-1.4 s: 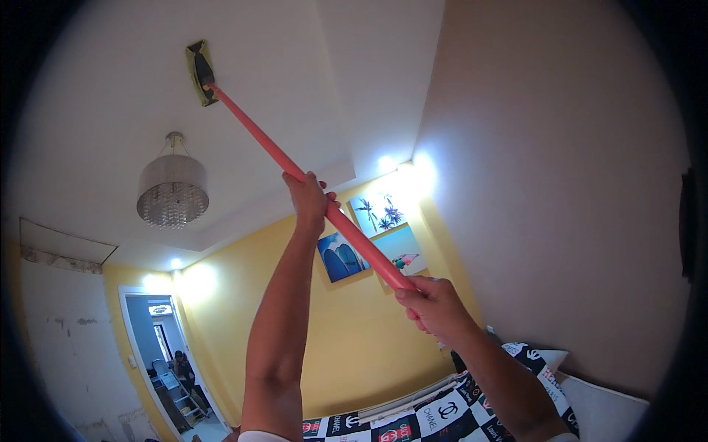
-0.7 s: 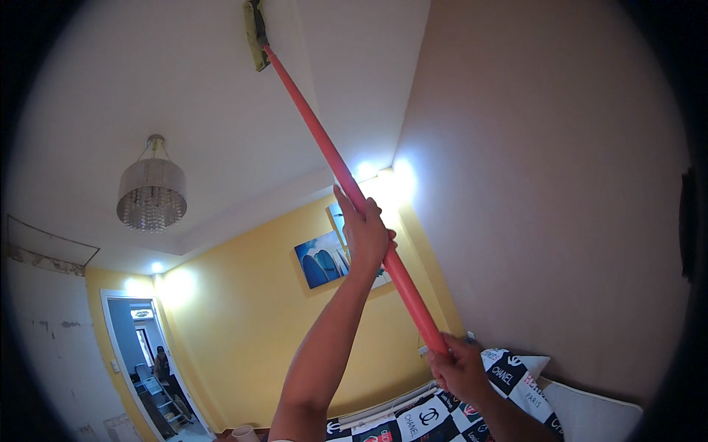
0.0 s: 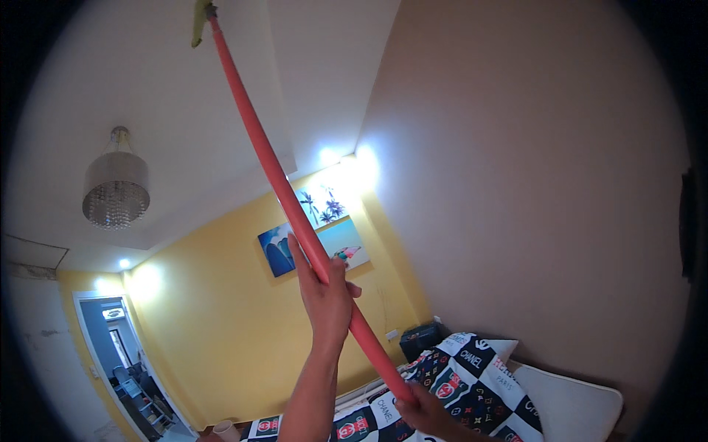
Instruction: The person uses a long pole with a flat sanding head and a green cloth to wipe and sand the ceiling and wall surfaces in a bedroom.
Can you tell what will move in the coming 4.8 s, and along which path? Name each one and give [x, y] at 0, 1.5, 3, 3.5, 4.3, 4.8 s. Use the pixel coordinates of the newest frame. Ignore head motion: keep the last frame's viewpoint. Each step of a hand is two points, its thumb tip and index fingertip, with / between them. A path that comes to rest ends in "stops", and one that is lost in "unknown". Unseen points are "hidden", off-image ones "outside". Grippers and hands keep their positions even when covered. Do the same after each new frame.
red pole with flat head and green cloth: [282, 188] [495, 111] hidden hidden hidden [612, 59]
left hand: [329, 257]/[289, 237] [538, 132]/[490, 125] unknown
right hand: [398, 405]/[398, 397] [617, 325]/[620, 318] unknown

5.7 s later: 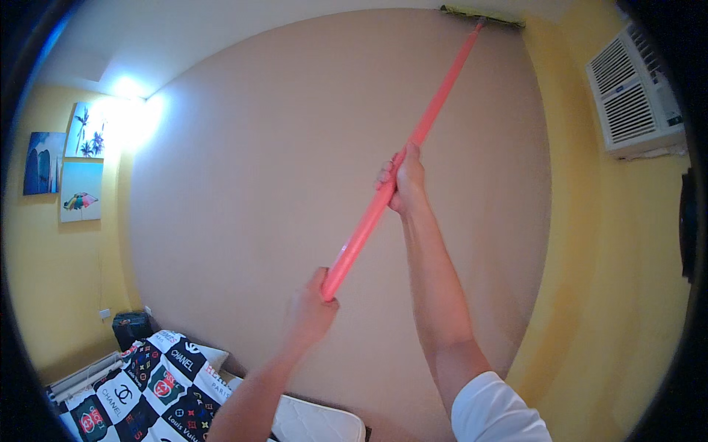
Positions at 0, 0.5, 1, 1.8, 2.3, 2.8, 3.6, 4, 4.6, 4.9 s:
red pole with flat head and green cloth: [419, 137] [357, 145] [336, 156] [227, 152] [201, 162] [197, 159] [181, 150] [147, 151] [57, 207] [76, 281]
left hand: [327, 297]/[326, 275] [285, 306]/[276, 286] [281, 282]/[263, 278] [169, 259]/[168, 277] [161, 284]/[161, 300] [168, 285]/[165, 302] [170, 243]/[162, 246] [132, 280]/[121, 278] outside outside
right hand: [413, 142]/[392, 157] [354, 149]/[335, 168] [315, 177]/[309, 178] [198, 179]/[202, 182] [173, 204]/[178, 208] [171, 209]/[176, 212] [163, 165]/[167, 166] [120, 181]/[131, 173] [60, 341]/[61, 320] [111, 435]/[118, 430]

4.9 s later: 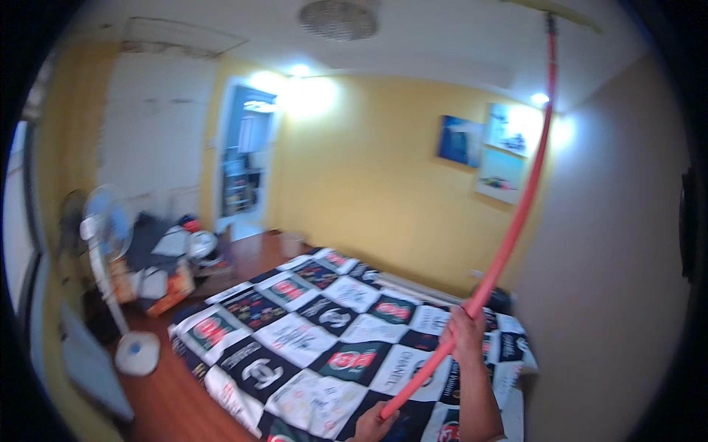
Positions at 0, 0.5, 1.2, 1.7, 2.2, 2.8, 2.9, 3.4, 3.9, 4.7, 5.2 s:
red pole with flat head and green cloth: [515, 227] [361, 190] [76, 130] hidden hidden hidden hidden hidden hidden hidden hidden
left hand: [399, 413]/[396, 405] outside [79, 331]/[62, 302] unknown
right hand: [455, 308]/[462, 311] [304, 383]/[315, 386] [122, 376]/[129, 374] [117, 418]/[110, 411] [70, 344]/[74, 341] unknown

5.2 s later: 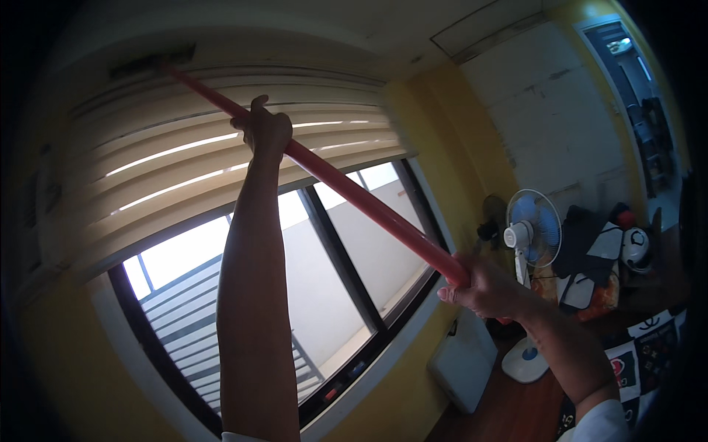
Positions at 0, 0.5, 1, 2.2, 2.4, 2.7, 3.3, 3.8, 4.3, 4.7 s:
red pole with flat head and green cloth: [265, 130] [336, 140] [396, 122] [441, 119] [445, 122] [456, 121] [479, 121] [471, 115] [469, 131] [471, 146]
left hand: [275, 122]/[260, 99] [341, 138]/[321, 111] [390, 119]/[368, 112] [445, 121]/[424, 117] [453, 124]/[433, 120] [463, 122]/[443, 117] [479, 116]/[475, 115] [467, 114]/[461, 112] [482, 145]/[472, 137] [491, 161]/[480, 160]
right hand: [440, 293]/[447, 283] [460, 276]/[460, 269] [496, 219]/[494, 212] [508, 181]/[508, 177] [510, 182]/[511, 178] [516, 179]/[516, 176] [522, 170]/[522, 165] [520, 173]/[520, 169] [522, 222]/[522, 218] [522, 269]/[524, 266]

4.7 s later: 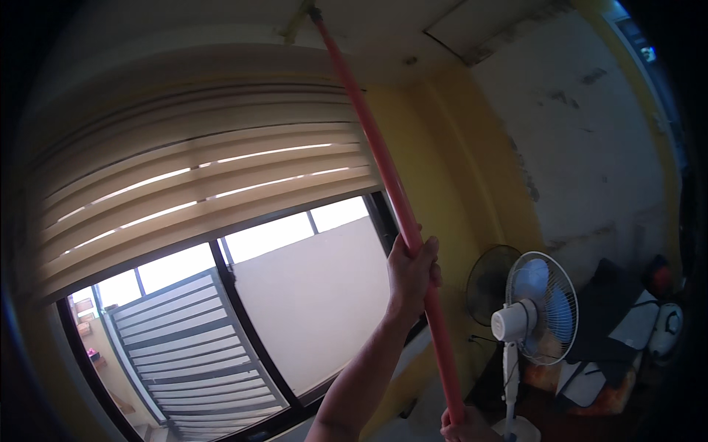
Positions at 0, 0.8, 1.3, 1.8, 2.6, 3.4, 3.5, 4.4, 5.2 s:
red pole with flat head and green cloth: [400, 204] [285, 155] [259, 159] [232, 169] [387, 160] [308, 213] [286, 224] [130, 317] [155, 252]
left hand: [434, 240]/[420, 231] [294, 155]/[293, 145] [323, 275]/[340, 251] [323, 299]/[359, 286] [421, 260]/[435, 269] [388, 363]/[401, 369] [375, 376]/[388, 379] outside [216, 437]/[202, 436]
right hand: [443, 431]/[449, 428] [433, 367]/[433, 363] [327, 266]/[338, 246] [244, 195]/[248, 166] [387, 175]/[391, 150] [327, 271]/[330, 235] [307, 284]/[309, 246] [159, 404]/[159, 402] [158, 246]/[155, 265]

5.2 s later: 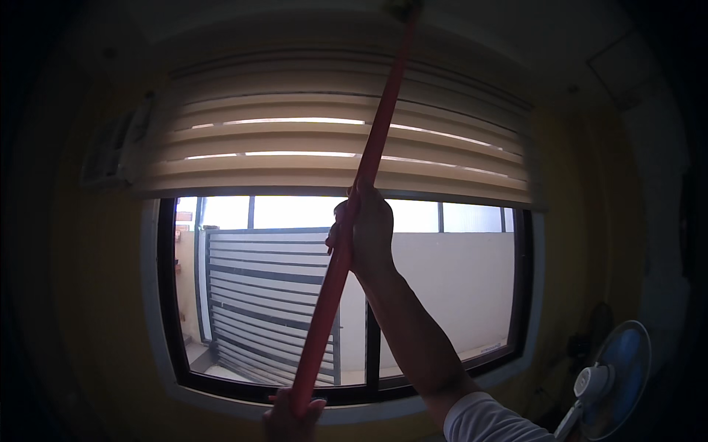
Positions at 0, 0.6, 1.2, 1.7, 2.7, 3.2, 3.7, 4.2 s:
red pole with flat head and green cloth: [364, 182] [203, 121] [191, 139] [135, 170] [160, 168] [139, 179] [232, 211] [437, 265]
left hand: [322, 404]/[301, 397] [153, 298]/[130, 286] [155, 294]/[148, 290] [122, 310]/[116, 304] [143, 324]/[139, 312] [135, 337]/[132, 331] [236, 406]/[233, 399] outside
right hand: [369, 178]/[350, 196] [236, 75]/[232, 85] [209, 117]/[216, 122] [139, 158]/[148, 158] [163, 173]/[169, 174] [136, 183]/[146, 186] [201, 247]/[217, 233] [385, 280]/[396, 287]

